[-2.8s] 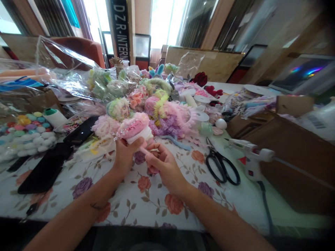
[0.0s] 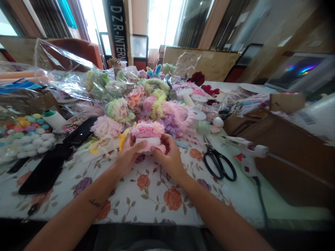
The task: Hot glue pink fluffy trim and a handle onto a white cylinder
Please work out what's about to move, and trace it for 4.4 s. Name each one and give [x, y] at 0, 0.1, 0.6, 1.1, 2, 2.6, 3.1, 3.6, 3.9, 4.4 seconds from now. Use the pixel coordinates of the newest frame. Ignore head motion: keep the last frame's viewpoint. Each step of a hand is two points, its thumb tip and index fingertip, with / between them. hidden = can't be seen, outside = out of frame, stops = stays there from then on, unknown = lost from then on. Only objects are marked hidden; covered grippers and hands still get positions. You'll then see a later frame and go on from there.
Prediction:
left hand: [148, 140]/[143, 126] [150, 144]/[142, 128] [149, 144]/[139, 134] [148, 142]/[143, 130] [149, 144]/[141, 131] [150, 149]/[139, 132] [152, 149]/[141, 133] [152, 150]/[142, 132] [151, 149]/[141, 131] [155, 148]/[143, 131]

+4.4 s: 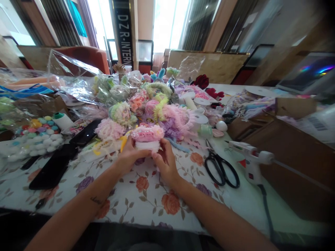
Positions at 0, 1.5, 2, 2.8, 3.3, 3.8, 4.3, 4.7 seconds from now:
white cylinder basket with pink fluffy trim and handle: [147, 139] [146, 136] [143, 136] [150, 142] [150, 144] [153, 143] [155, 144] [160, 141]
left hand: [154, 151]/[144, 134] [145, 146]/[145, 134] [140, 136]/[145, 134] [144, 143]/[148, 136] [147, 144]/[149, 134] [144, 140]/[149, 138] [137, 136]/[139, 135] [148, 148]/[145, 147]
right hand: [154, 151]/[157, 141] [149, 154]/[158, 137] [136, 168]/[131, 164] [154, 152]/[151, 151] [155, 152]/[150, 153] [153, 147]/[165, 133] [160, 142]/[159, 136] [154, 147]/[169, 139]

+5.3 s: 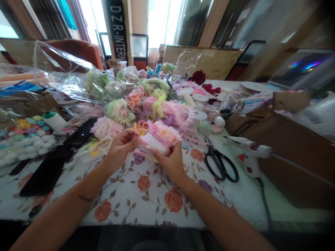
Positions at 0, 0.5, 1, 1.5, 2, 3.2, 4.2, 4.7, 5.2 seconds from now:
white cylinder basket with pink fluffy trim and handle: [159, 139] [157, 143] [155, 142] [150, 145] [147, 144] [148, 145] [143, 141] stops
white hot glue gun with red trigger: [250, 152] [250, 152] [250, 152] [250, 152] [250, 152] [250, 152] [250, 152] [250, 152] [246, 159]
left hand: [142, 139]/[139, 136] [143, 138]/[141, 135] [143, 137]/[146, 136] [140, 138]/[146, 138] [143, 139]/[145, 138] [143, 140]/[146, 141] [131, 132]/[138, 132] stops
right hand: [152, 148]/[166, 139] [153, 146]/[162, 137] [154, 146]/[162, 134] [157, 145]/[169, 131] [153, 152]/[148, 152] [154, 156]/[144, 153] [197, 139]/[195, 139] [241, 166]/[253, 169] [219, 165]/[215, 162]

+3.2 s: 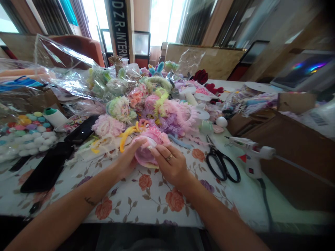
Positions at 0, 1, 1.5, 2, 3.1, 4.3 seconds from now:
white cylinder basket with pink fluffy trim and handle: [150, 144] [145, 140] stops
white hot glue gun with red trigger: [253, 153] [253, 153] [253, 153] [250, 160] [173, 165] [173, 165]
left hand: [146, 138]/[148, 140] [133, 130]/[140, 130] [132, 130]/[140, 131] [133, 130]/[140, 131] [138, 132]/[143, 134] [139, 132]/[142, 134]
right hand: [156, 155]/[146, 152] [201, 139]/[199, 139] [243, 167]/[256, 171] [222, 166]/[218, 162] [160, 172]/[154, 185] [160, 173]/[155, 186]

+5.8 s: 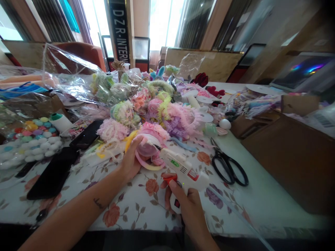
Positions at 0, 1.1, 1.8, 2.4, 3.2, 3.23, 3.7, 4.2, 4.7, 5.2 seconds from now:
white hot glue gun with red trigger: [183, 169] [186, 170] [183, 170] [183, 168] [182, 166] [182, 166] [202, 171] [267, 162] [264, 158] [264, 158]
left hand: [143, 135]/[146, 137] [144, 134]/[146, 135] [147, 137]/[149, 137] [146, 137]/[149, 137] [145, 137]/[147, 136] [145, 137]/[147, 136] [140, 131]/[142, 132] [142, 135]/[144, 134] [144, 136]/[145, 134] [143, 135]/[145, 131]
right hand: [169, 177]/[161, 176] [172, 180]/[163, 182] [171, 180]/[165, 194] [172, 178]/[166, 191] [172, 178]/[163, 181] [172, 178]/[163, 181] [188, 184]/[178, 184] [256, 165]/[262, 175] [255, 175]/[260, 178] [210, 161]/[225, 166]

